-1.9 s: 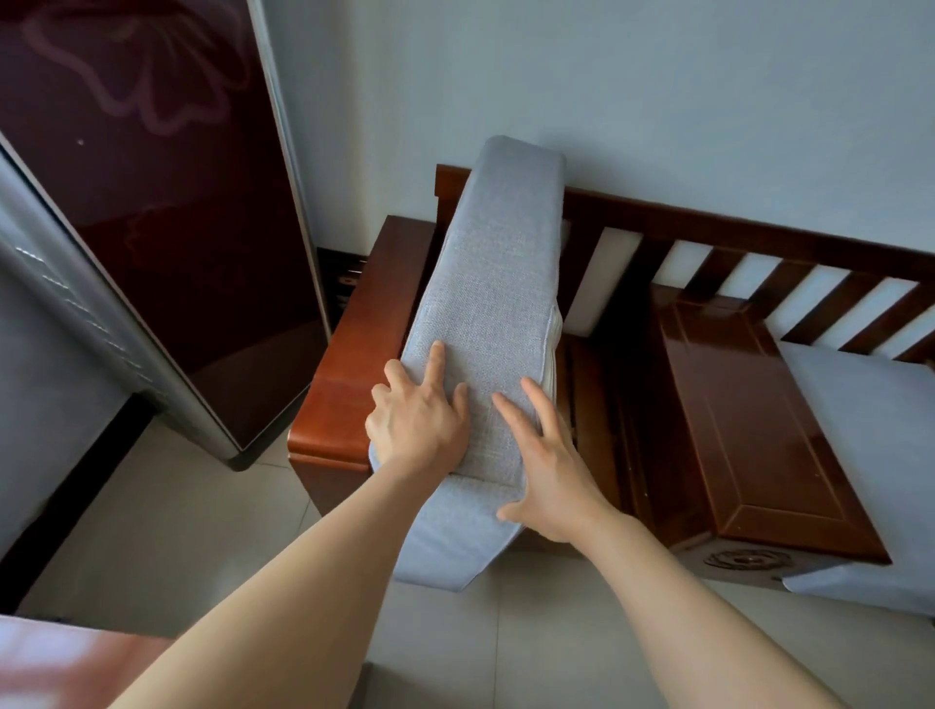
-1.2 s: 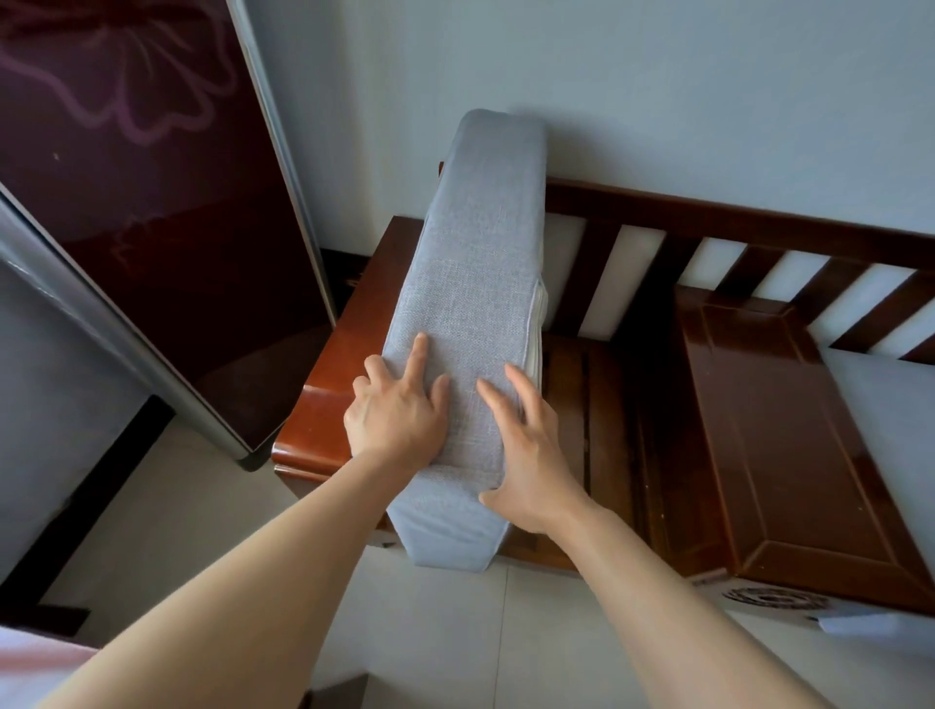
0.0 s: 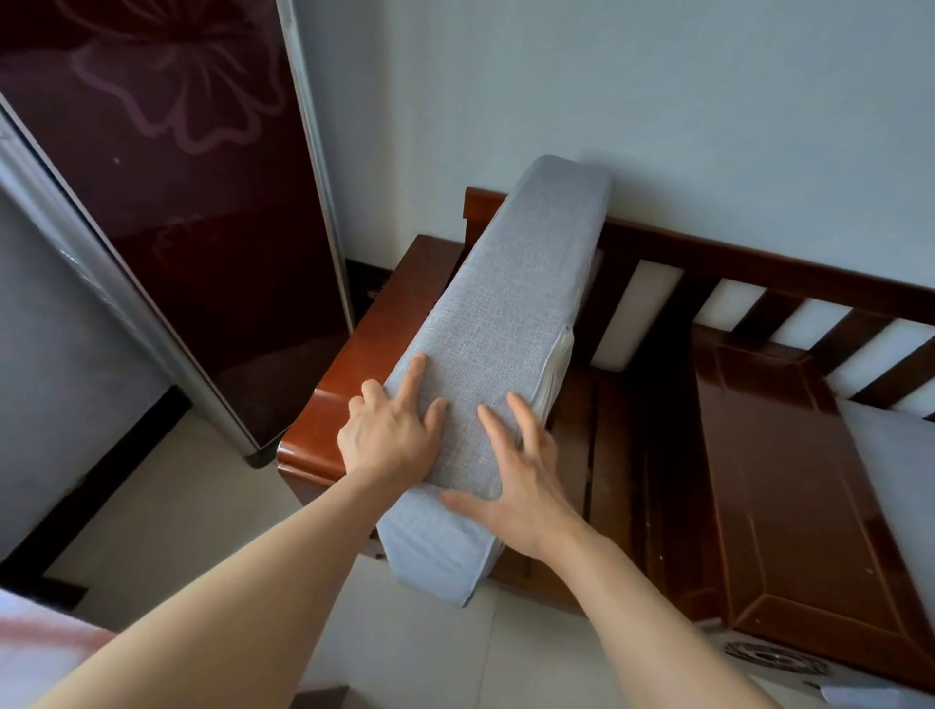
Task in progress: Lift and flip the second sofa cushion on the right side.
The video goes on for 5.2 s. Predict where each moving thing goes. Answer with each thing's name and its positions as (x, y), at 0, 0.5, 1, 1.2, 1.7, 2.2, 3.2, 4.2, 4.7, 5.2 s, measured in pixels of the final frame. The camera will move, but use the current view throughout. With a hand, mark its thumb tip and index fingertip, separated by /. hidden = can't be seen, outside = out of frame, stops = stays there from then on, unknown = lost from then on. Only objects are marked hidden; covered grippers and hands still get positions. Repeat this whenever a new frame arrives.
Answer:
grey fabric sofa cushion: (497, 373) (449, 359) (374, 342) (366, 346) (361, 347) (356, 349) (467, 362) (477, 389) (541, 393) (604, 414)
left hand: (441, 387)/(414, 344) (379, 381)/(345, 342) (282, 351)/(257, 339) (279, 349)/(258, 361) (274, 350)/(249, 376) (257, 378)/(238, 412) (401, 388)/(370, 418) (394, 417)/(358, 443) (484, 400)/(438, 423) (554, 454)/(510, 474)
right hand: (444, 492)/(483, 400) (419, 390)/(469, 346) (320, 370)/(367, 316) (320, 372)/(396, 316) (311, 374)/(399, 341) (318, 386)/(404, 358) (495, 387)/(526, 373) (465, 465)/(519, 441) (555, 451)/(586, 433) (646, 484)/(658, 459)

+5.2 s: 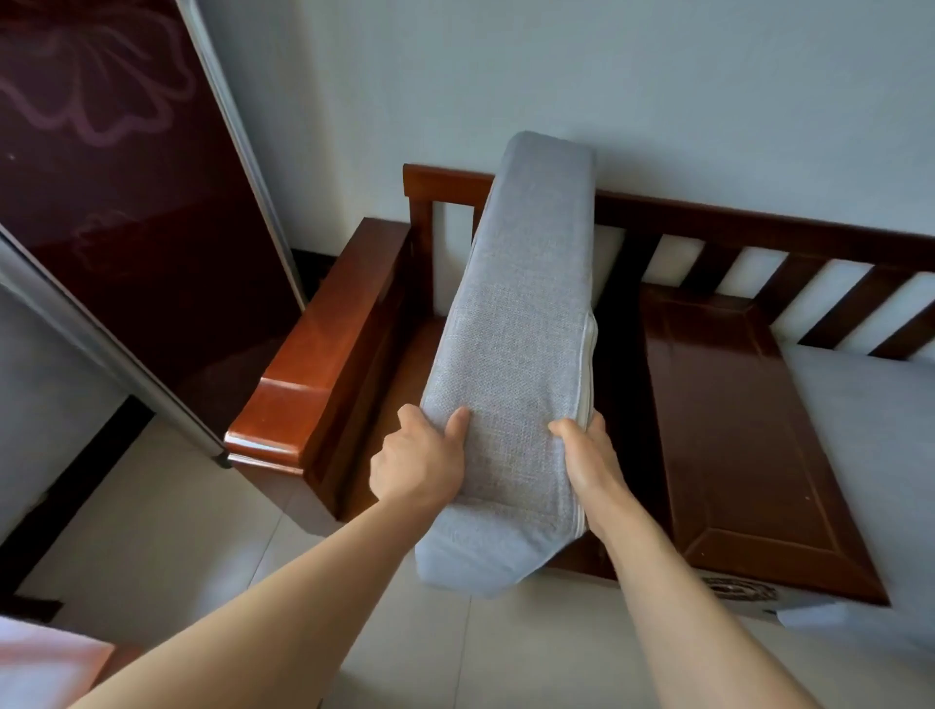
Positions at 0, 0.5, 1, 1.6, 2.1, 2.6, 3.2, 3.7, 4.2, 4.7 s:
grey fabric sofa cushion: (514, 363) (453, 367) (385, 372) (388, 383) (419, 399) (416, 400) (409, 407) (412, 382) stops
left hand: (460, 402)/(423, 428) (311, 410)/(287, 440) (171, 410)/(156, 450) (161, 406)/(157, 445) (205, 439)/(201, 480) (202, 452)/(196, 461) (307, 537)/(355, 472) (323, 482)/(375, 421) (396, 437)/(397, 381) (425, 291)/(433, 258)
right hand: (552, 423)/(570, 401) (387, 436)/(450, 404) (182, 442)/(279, 384) (127, 461)/(234, 399) (185, 499)/(265, 426) (163, 513)/(261, 434) (361, 576)/(373, 482) (391, 506)/(392, 430) (409, 455)/(422, 396) (432, 314)/(449, 284)

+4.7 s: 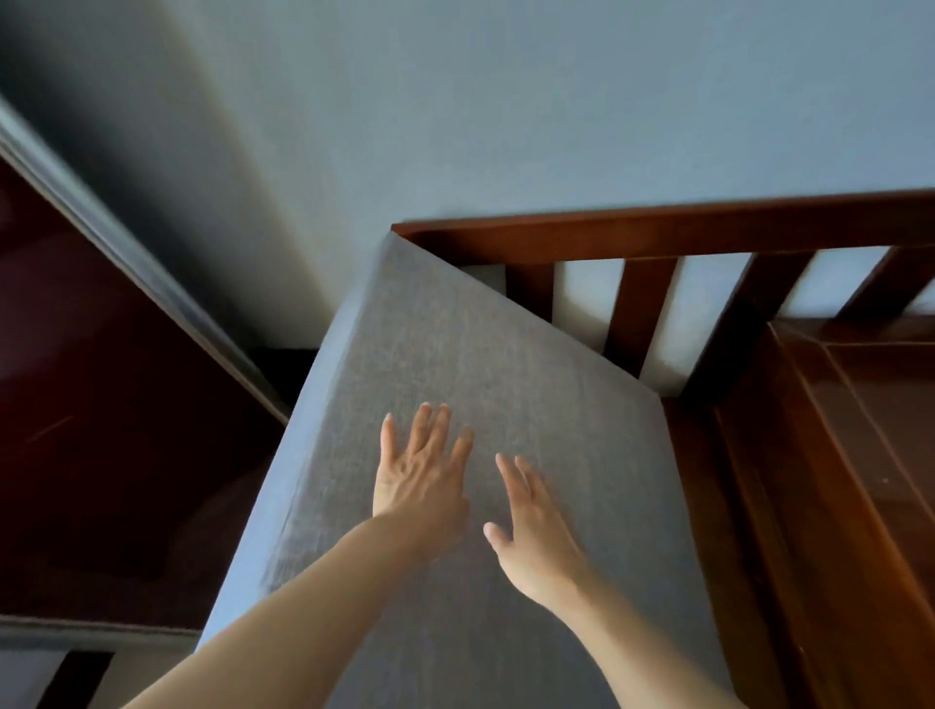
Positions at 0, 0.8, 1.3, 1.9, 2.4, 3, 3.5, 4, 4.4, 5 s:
left hand: (466, 478)/(468, 409) (521, 279)/(515, 235) (570, 381)/(561, 346) (627, 424)/(621, 384) (503, 423)/(478, 388) (402, 488)/(384, 414) (524, 584)/(494, 518) (647, 592)/(630, 534) (680, 707)/(671, 635) outside/(428, 689)
right hand: (486, 513)/(503, 442) (563, 287)/(578, 263) (573, 396)/(583, 371) (679, 436)/(699, 417) (513, 432)/(530, 396) (448, 439)/(456, 399) (592, 554)/(618, 510) (666, 599)/(678, 562) (712, 702)/(711, 652) outside/(498, 652)

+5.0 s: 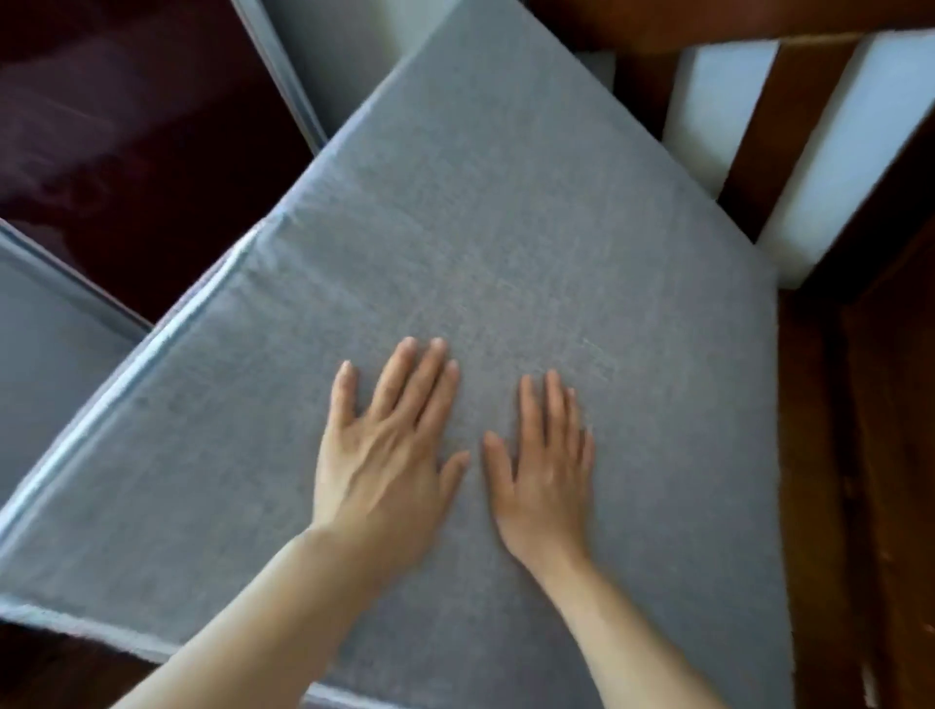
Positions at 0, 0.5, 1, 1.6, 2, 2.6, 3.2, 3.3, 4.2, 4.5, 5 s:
grey fabric sofa cushion: (453, 395) (453, 395) (599, 369) (610, 383) (610, 392) (640, 358) (754, 354) (769, 356) (812, 347) (799, 348) (676, 412)
left hand: (460, 457)/(437, 374) (278, 445)/(199, 323) (116, 521)/(120, 498) (214, 530)/(249, 550) (232, 523)/(260, 547) (236, 458)/(264, 516) unknown
right hand: (479, 433)/(518, 386) (292, 417)/(356, 337) (211, 654)/(180, 431) (180, 704)/(180, 508) (198, 688)/(185, 529) outside/(280, 577) unknown

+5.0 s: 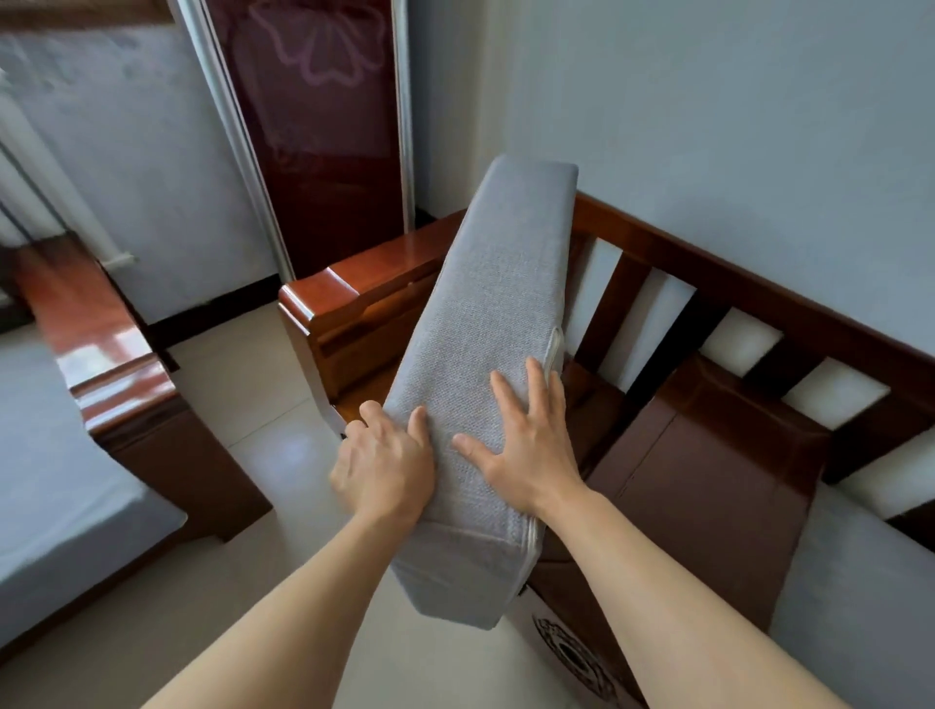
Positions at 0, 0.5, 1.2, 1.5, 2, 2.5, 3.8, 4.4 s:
grey fabric sofa cushion: (482, 380) (439, 386) (453, 358) (452, 350) (457, 342) (460, 332) (546, 349) (590, 375)
left hand: (413, 401)/(382, 422) (409, 423)/(371, 444) (415, 345)/(375, 351) (398, 322)/(363, 331) (387, 303)/(351, 307) (411, 312)/(366, 324) (562, 390)/(509, 408) (615, 465)/(557, 468)
right hand: (453, 432)/(498, 365) (458, 431)/(489, 365) (443, 371)/(495, 325) (421, 353)/(476, 314) (405, 330)/(467, 302) (498, 372)/(468, 330) (631, 450)/(577, 391) (652, 510)/(618, 464)

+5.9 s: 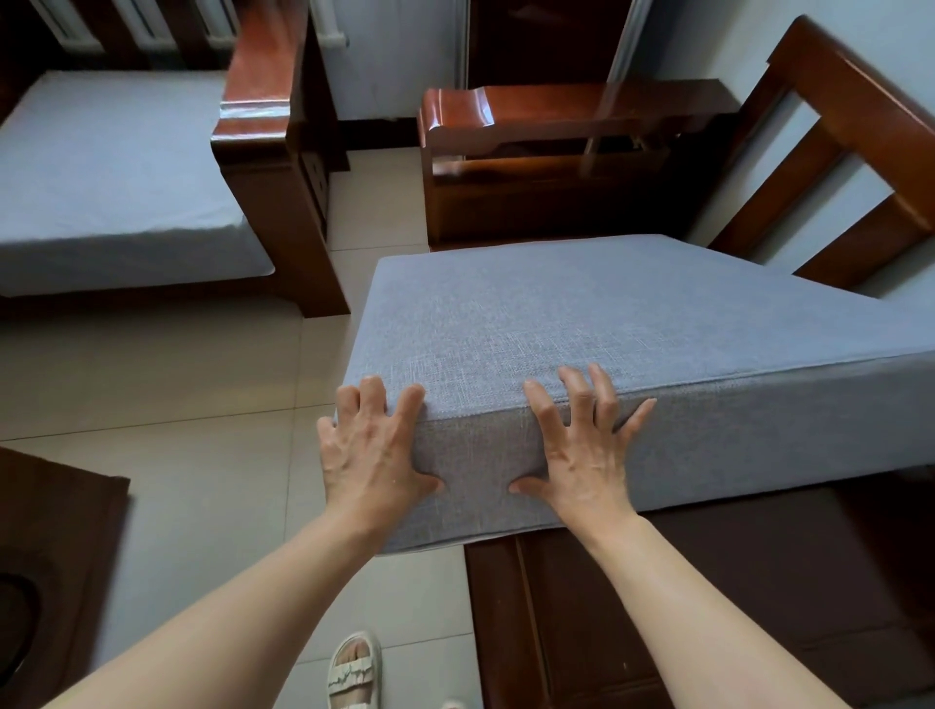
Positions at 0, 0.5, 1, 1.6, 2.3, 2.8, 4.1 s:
grey fabric sofa cushion: (614, 358) (618, 355) (615, 382) stops
left hand: (452, 473)/(419, 393) (436, 461)/(415, 393) (352, 341)/(361, 298) (350, 230)/(367, 204) (362, 224)/(380, 217) (391, 257)/(401, 262) (383, 267)/(382, 264)
right hand: (514, 516)/(527, 392) (516, 498)/(543, 403) (417, 320)/(441, 284) (391, 233)/(422, 203) (372, 230)/(400, 218) (364, 291)/(404, 272) (385, 279)/(410, 263)

